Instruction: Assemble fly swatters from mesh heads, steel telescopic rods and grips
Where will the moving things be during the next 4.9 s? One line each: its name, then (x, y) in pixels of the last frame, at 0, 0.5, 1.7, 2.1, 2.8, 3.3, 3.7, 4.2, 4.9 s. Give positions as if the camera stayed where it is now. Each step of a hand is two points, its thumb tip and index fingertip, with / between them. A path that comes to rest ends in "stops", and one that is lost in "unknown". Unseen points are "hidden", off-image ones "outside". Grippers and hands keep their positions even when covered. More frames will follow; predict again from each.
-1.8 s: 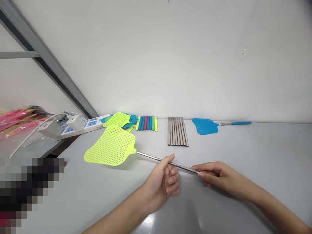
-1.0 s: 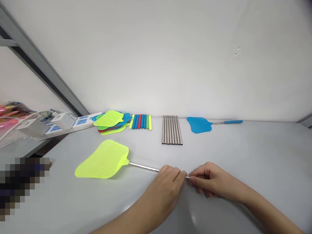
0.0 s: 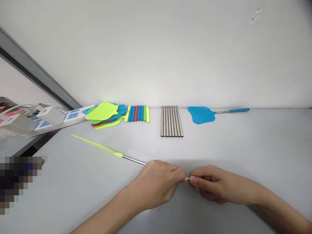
neon yellow telescopic fly swatter: (139, 162) (133, 158) (137, 159) (136, 160) (143, 166) (143, 169) (144, 167) (140, 164) (135, 156)
left hand: (175, 179)/(177, 185) (171, 171)/(173, 179) (181, 173)/(174, 170) (181, 173)/(168, 175) (193, 181)/(184, 182) (194, 184)/(185, 186) (191, 181)/(182, 185) (189, 177)/(179, 180) (180, 169)/(169, 173)
right hand: (191, 179)/(206, 192) (196, 176)/(211, 189) (197, 173)/(186, 166) (197, 173)/(188, 181) (196, 179)/(201, 193) (197, 183)/(203, 198) (196, 179)/(205, 194) (196, 176)/(209, 187) (197, 171)/(208, 183)

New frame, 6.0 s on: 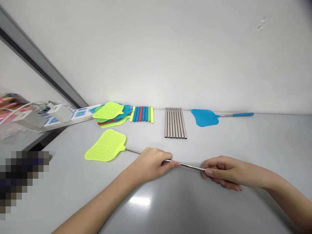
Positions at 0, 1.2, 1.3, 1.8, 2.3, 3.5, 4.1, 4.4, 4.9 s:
neon yellow telescopic fly swatter: (137, 152) (136, 154) (134, 153) (133, 153) (133, 150) (137, 156) (137, 157) (138, 158) (140, 165)
left hand: (179, 163)/(164, 169) (176, 159)/(163, 167) (175, 157)/(163, 165) (174, 155)/(162, 163) (172, 153)/(164, 160) (178, 161)/(172, 163) (179, 163)/(174, 167) (180, 165)/(175, 168) (187, 184)/(185, 189)
right hand: (207, 172)/(212, 184) (223, 155)/(212, 159) (224, 151)/(213, 155) (221, 145)/(214, 153) (221, 142)/(212, 149) (213, 147)/(204, 153) (211, 148)/(201, 153) (209, 163)/(212, 178) (196, 185)/(205, 203)

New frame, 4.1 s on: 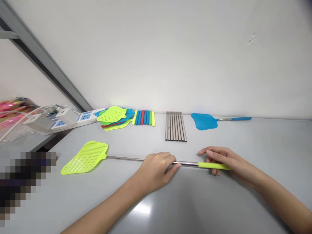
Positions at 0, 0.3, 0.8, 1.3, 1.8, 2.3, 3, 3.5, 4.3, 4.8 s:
neon yellow telescopic fly swatter: (139, 159) (140, 160) (142, 167) (144, 162) (146, 158) (144, 157) (143, 157) (141, 152) (144, 159) (143, 163)
left hand: (179, 165)/(174, 169) (180, 167)/(175, 170) (187, 186)/(185, 190) (187, 183)/(184, 186) (187, 179)/(181, 180) (186, 177)/(178, 179) (184, 174)/(176, 178) (182, 165)/(174, 168) (190, 177)/(190, 177) (194, 180)/(191, 180)
right hand: (208, 151)/(200, 156) (207, 165)/(211, 180) (195, 186)/(204, 204) (195, 182)/(206, 198) (196, 180)/(209, 194) (198, 179)/(212, 193) (199, 179)/(210, 194) (203, 177)/(200, 182) (201, 178)/(202, 190) (198, 178)/(202, 194)

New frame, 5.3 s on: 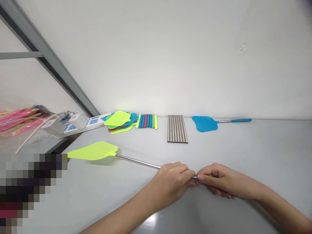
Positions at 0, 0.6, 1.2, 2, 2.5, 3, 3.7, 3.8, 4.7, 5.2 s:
neon yellow telescopic fly swatter: (145, 163) (148, 167) (148, 167) (149, 166) (148, 169) (149, 168) (149, 168) (149, 168) (148, 164) (147, 161)
left hand: (195, 182)/(193, 181) (197, 185)/(191, 187) (193, 184)/(191, 187) (195, 185)/(191, 188) (195, 185)/(190, 189) (197, 186)/(191, 188) (196, 186)/(193, 189) (195, 185)/(193, 189) (190, 182)/(186, 187) (187, 178)/(181, 187)
right hand: (199, 177)/(205, 194) (200, 182)/(208, 199) (198, 182)/(202, 197) (198, 183)/(199, 196) (198, 187)/(210, 198) (199, 187)/(212, 197) (199, 184)/(208, 198) (199, 183)/(207, 198) (198, 181)/(213, 198) (198, 181)/(214, 197)

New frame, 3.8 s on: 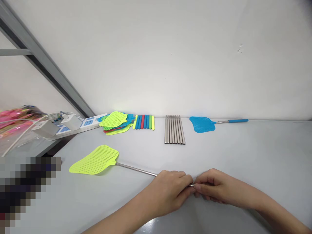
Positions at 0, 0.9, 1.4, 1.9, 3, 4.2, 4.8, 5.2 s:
neon yellow telescopic fly swatter: (145, 172) (144, 167) (143, 165) (140, 161) (138, 159) (138, 166) (137, 172) (139, 172)
left hand: (192, 189)/(190, 192) (187, 185)/(182, 191) (184, 182)/(177, 190) (179, 176)/(173, 187) (182, 180)/(170, 181) (183, 179)/(181, 182) (184, 186)/(188, 187) (185, 189)/(190, 190)
right hand: (196, 186)/(204, 201) (195, 184)/(209, 201) (195, 184)/(210, 200) (195, 185)/(211, 199) (195, 182)/(201, 197) (199, 178)/(202, 193) (198, 183)/(206, 202) (198, 186)/(207, 206)

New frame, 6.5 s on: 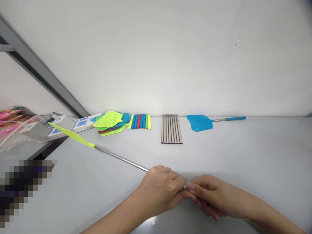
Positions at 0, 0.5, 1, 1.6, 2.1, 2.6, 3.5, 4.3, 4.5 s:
neon yellow telescopic fly swatter: (137, 166) (137, 162) (133, 157) (132, 153) (125, 152) (127, 161) (125, 169) (118, 156) (130, 160)
left hand: (192, 194)/(176, 191) (190, 192)/(171, 185) (178, 184)/(161, 178) (176, 179)/(161, 175) (168, 165)/(158, 163) (172, 170)/(167, 171) (177, 175)/(171, 180) (165, 160)/(168, 154) (175, 171)/(182, 166)
right hand: (187, 184)/(202, 209) (189, 183)/(203, 204) (190, 183)/(203, 203) (192, 180)/(199, 201) (207, 175)/(212, 181) (204, 174)/(216, 185) (200, 178)/(207, 188) (207, 159)/(198, 166) (192, 170)/(189, 183)

